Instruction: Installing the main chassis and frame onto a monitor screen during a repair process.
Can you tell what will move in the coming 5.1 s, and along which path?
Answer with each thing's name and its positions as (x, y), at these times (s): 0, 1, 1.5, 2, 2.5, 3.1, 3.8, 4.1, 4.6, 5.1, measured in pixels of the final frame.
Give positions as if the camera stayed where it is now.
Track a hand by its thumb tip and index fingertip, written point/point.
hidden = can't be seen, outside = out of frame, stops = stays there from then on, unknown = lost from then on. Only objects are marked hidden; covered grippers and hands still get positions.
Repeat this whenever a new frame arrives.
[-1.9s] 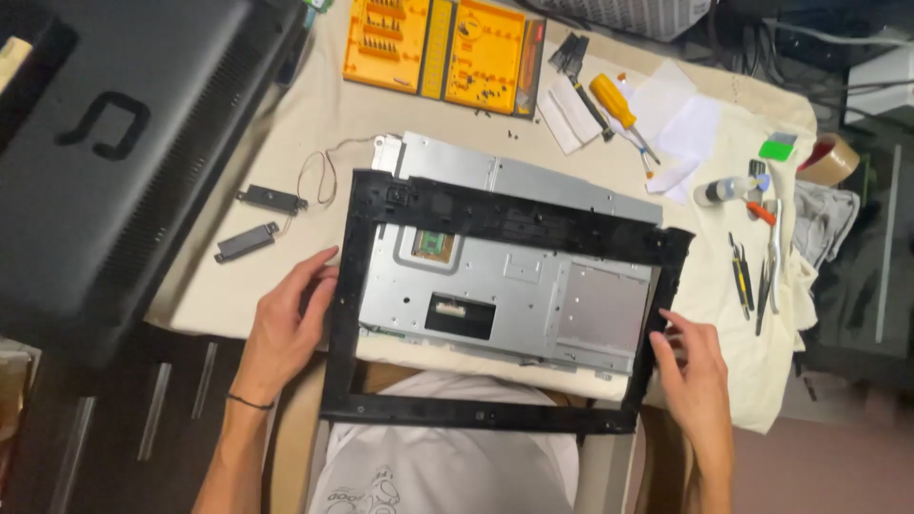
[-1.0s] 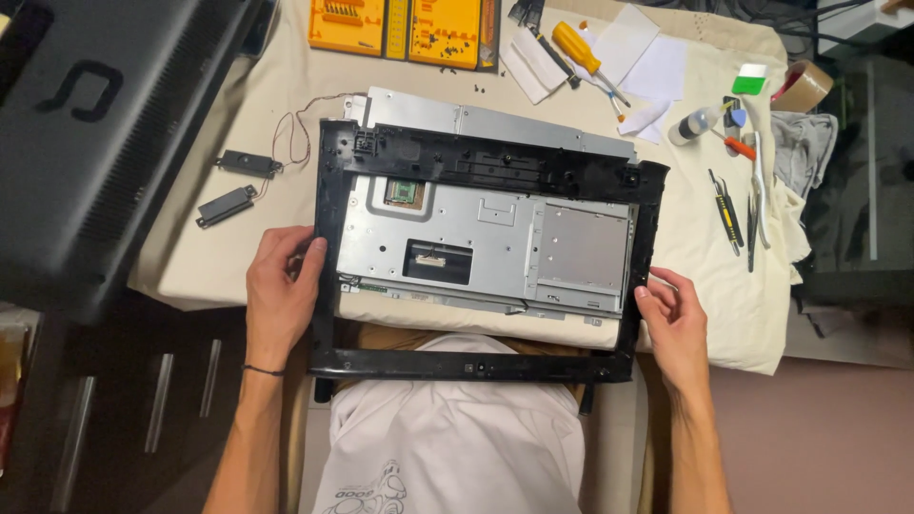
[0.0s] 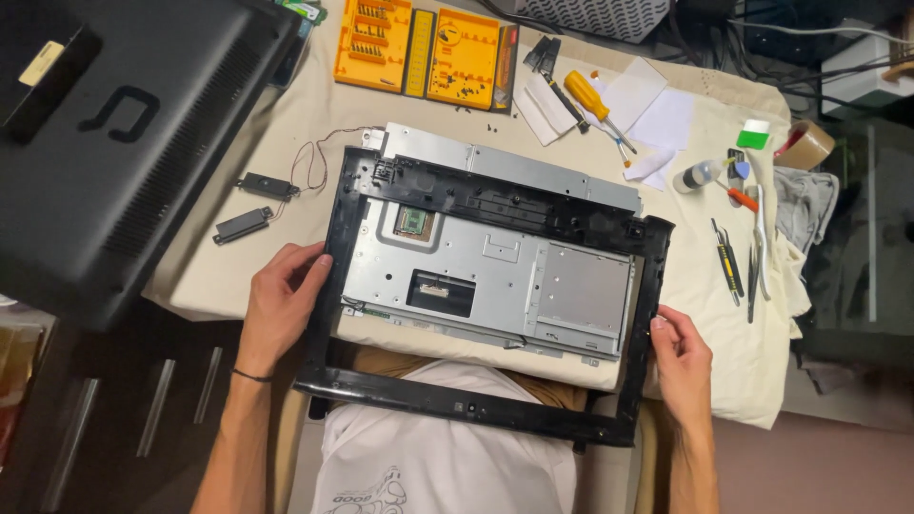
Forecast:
black plastic monitor bezel: (488, 293) (489, 281) (516, 264) (581, 220) (538, 194) (527, 156) outside outside outside outside
left hand: (324, 256)/(327, 247) (326, 247)/(333, 239) (317, 240)/(323, 209) (325, 214)/(351, 185) (319, 262)/(321, 235) (250, 96)/(229, 74) outside outside (388, 113)/(401, 67) (321, 281)/(332, 252)
right hand: (658, 325)/(654, 310) (644, 314)/(644, 308) (706, 308)/(705, 308) (775, 289)/(760, 266) (726, 216)/(709, 202) (748, 182)/(743, 141) (720, 49)/(712, 66) (690, 65)/(717, 52) (658, 166)/(677, 142) (637, 311)/(638, 281)

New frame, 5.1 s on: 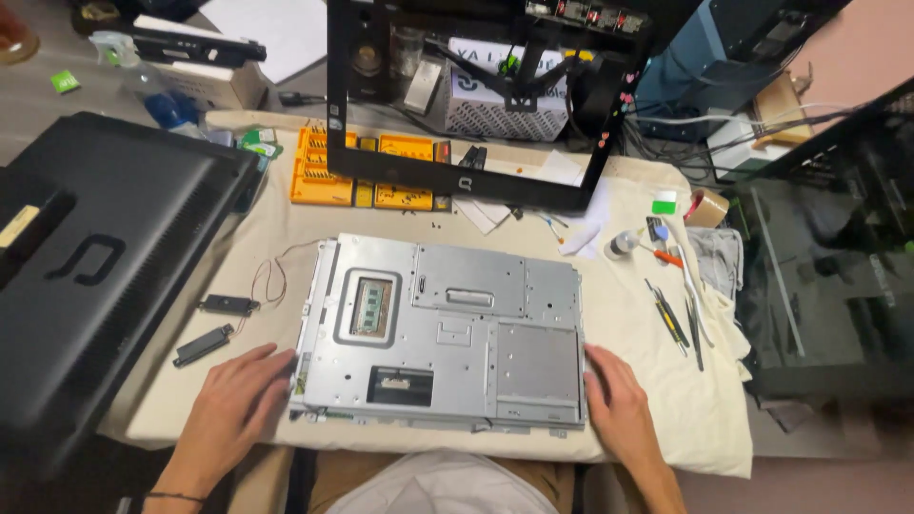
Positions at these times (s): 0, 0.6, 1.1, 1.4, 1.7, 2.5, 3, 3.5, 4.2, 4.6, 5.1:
metal chassis with LCD screen: (443, 333) (441, 338) (444, 336) (442, 332) (444, 335) (446, 335) (455, 318) (440, 321) (444, 333) stops
left hand: (283, 390)/(294, 359) (277, 365)/(290, 356) (278, 348)/(291, 348) (286, 364)/(291, 329) (280, 374)/(286, 343) (272, 351)/(289, 345) (228, 325)/(257, 303) (261, 271)/(236, 299) (312, 268)/(306, 292) (307, 273)/(303, 298) (299, 169)/(301, 160)
right hand: (590, 377)/(586, 348) (604, 362)/(611, 379) (600, 343)/(595, 328) (595, 349)/(589, 331) (591, 375)/(589, 335) (605, 362)/(593, 355) (646, 345)/(633, 326) (610, 332)/(604, 335) (593, 309)/(589, 331) (588, 298)/(586, 337) (614, 207)/(621, 188)

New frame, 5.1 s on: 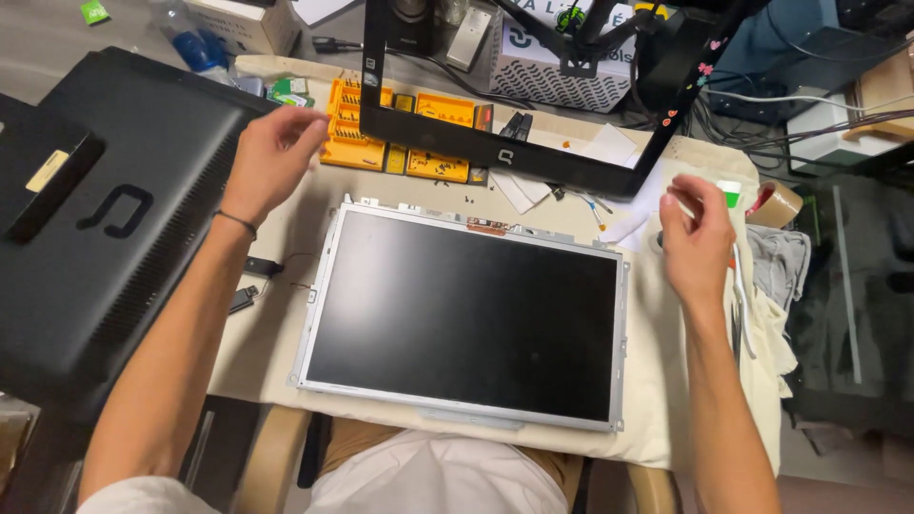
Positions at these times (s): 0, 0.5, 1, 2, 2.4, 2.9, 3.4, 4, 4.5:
black plastic monitor bezel: (537, 60) (540, 56) (568, 22) (462, 325) (459, 329) (460, 328) (462, 328) (469, 327) (468, 319)
left hand: (328, 128)/(330, 118) (377, 89)/(374, 58) (332, 61)/(318, 6) (291, 345)/(290, 311) (295, 354)/(292, 320) (296, 359)/(293, 324) (298, 361)/(297, 328) (378, 288)/(350, 237) (414, 263)/(396, 214)
right hand: (671, 201)/(682, 180) (665, 140)/(684, 122) (756, 128)/(805, 95) (632, 376)/(644, 353) (624, 385)/(635, 362) (620, 382)/(630, 361) (621, 384)/(632, 358) (608, 324)/(628, 283) (571, 288)/(601, 253)

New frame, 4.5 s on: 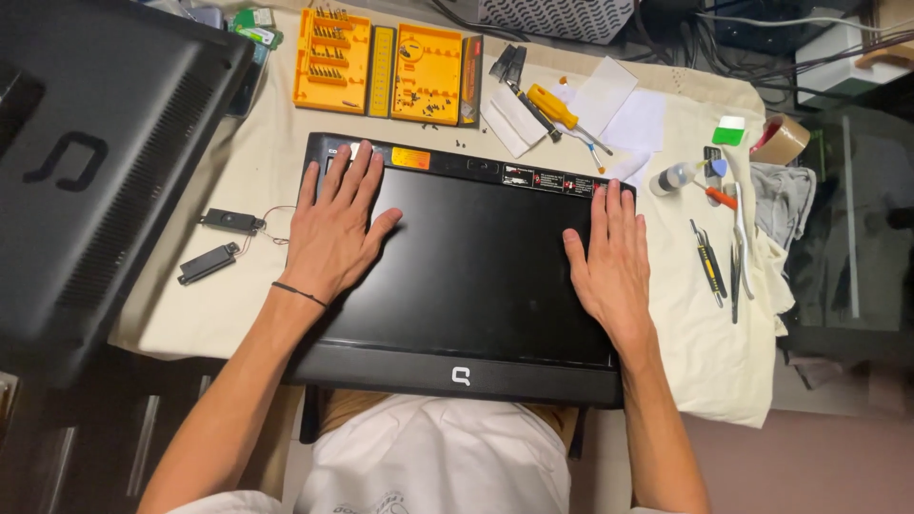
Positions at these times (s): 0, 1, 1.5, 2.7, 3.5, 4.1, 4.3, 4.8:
black plastic monitor bezel: (463, 266) (461, 271) (459, 267) (469, 244) (462, 247) stops
metal chassis with LCD screen: (463, 263) (463, 263) (463, 263) (467, 241) (461, 246) stops
left hand: (402, 210)/(380, 158) (450, 400)/(459, 368) (439, 412)/(450, 369) (358, 247)/(326, 191) (453, 199)/(438, 141) (460, 146)/(448, 138) (463, 145)/(441, 139) (473, 116)/(437, 141)
right hand: (568, 231)/(599, 193) (491, 404)/(490, 380) (463, 407)/(468, 381) (584, 240)/(620, 198) (513, 216)/(531, 175) (524, 157)/(531, 164) (521, 156)/(533, 165) (527, 136)/(554, 175)

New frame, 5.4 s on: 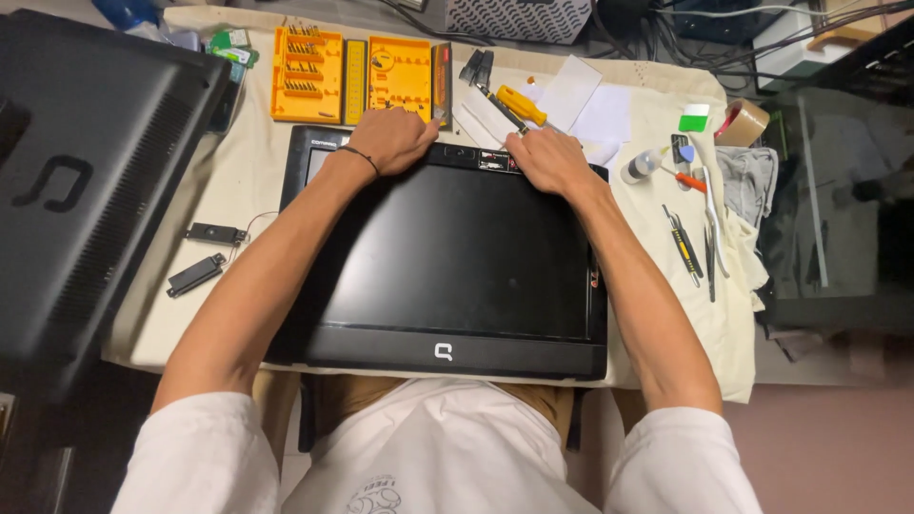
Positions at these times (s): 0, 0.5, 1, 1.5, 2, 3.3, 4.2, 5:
black plastic monitor bezel: (444, 250) (443, 253) (442, 251) (443, 251) (443, 251) (443, 250) (436, 259) (455, 315)
metal chassis with LCD screen: (444, 246) (444, 246) (444, 246) (444, 246) (444, 246) (443, 247) (438, 255) (458, 298)
small black wired speaker: (216, 233) (216, 233) (216, 233) (216, 233) (216, 233) (216, 233) (216, 233) (279, 290)
left hand: (438, 123)/(409, 150) (372, 106)/(346, 137) (299, 186)/(276, 157) (287, 204)/(290, 217) (287, 247)/(266, 229) (292, 234)/(271, 230) (286, 236)/(295, 228) (180, 314)/(241, 263)
right hand: (507, 138)/(530, 171) (549, 145)/(570, 167) (591, 221)/(621, 196) (605, 240)/(579, 264) (606, 265)/(595, 282) (608, 282)/(594, 303) (583, 278)/(580, 251) (692, 330)/(670, 282)

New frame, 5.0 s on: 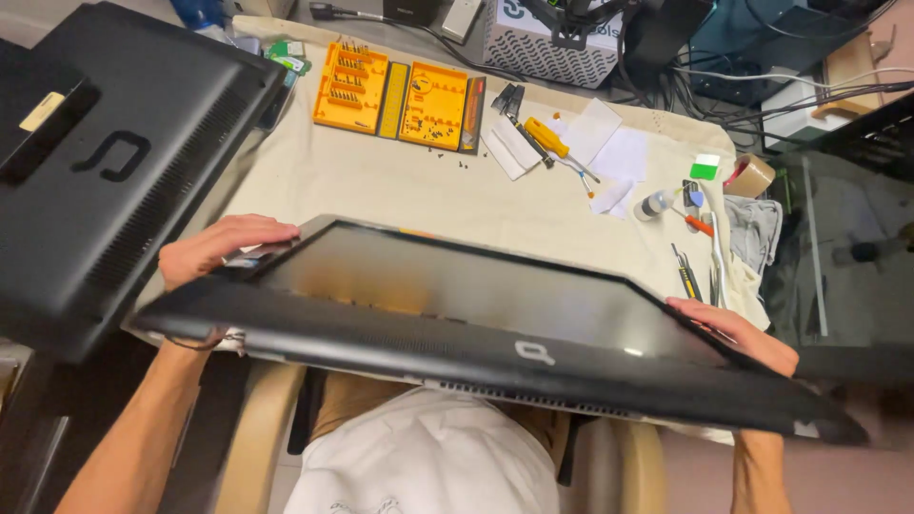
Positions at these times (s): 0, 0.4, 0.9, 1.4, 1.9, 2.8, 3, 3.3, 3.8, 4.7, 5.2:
black plastic monitor bezel: (478, 314) (508, 199) (548, 153) (556, 188) (540, 212) (449, 313) (449, 323) (448, 332) (444, 334) (452, 328) (471, 331)
metal chassis with LCD screen: (478, 303) (495, 265) (547, 252) (586, 207) (557, 225) (462, 315) (461, 326) (460, 333) (455, 335) (462, 329) (479, 331)
small black wired speaker: (314, 272) (334, 303) (325, 294) (333, 314) hidden hidden hidden hidden hidden hidden hidden
small black wired speaker: (228, 245) (228, 245) (228, 245) (220, 246) (232, 263) (286, 311) stops
left hand: (237, 271)/(287, 239) (293, 231)/(285, 221) (326, 267)/(329, 248) (417, 349)/(407, 363) (420, 369)/(418, 388) (376, 452)/(330, 487) (373, 464)/(392, 497) (369, 478)/(345, 500) (343, 495)/(369, 473) (333, 270)/(374, 273) (363, 283)/(368, 285)
right hand: (700, 358)/(681, 310) (659, 324)/(669, 299) (755, 274)/(777, 246) (799, 94)/(790, 59) (691, 83)/(684, 49) (500, 159)/(495, 168) (498, 172)/(495, 177) (503, 170)/(502, 190) (503, 186)/(512, 208) (536, 458)/(544, 440) (551, 460)/(577, 423)

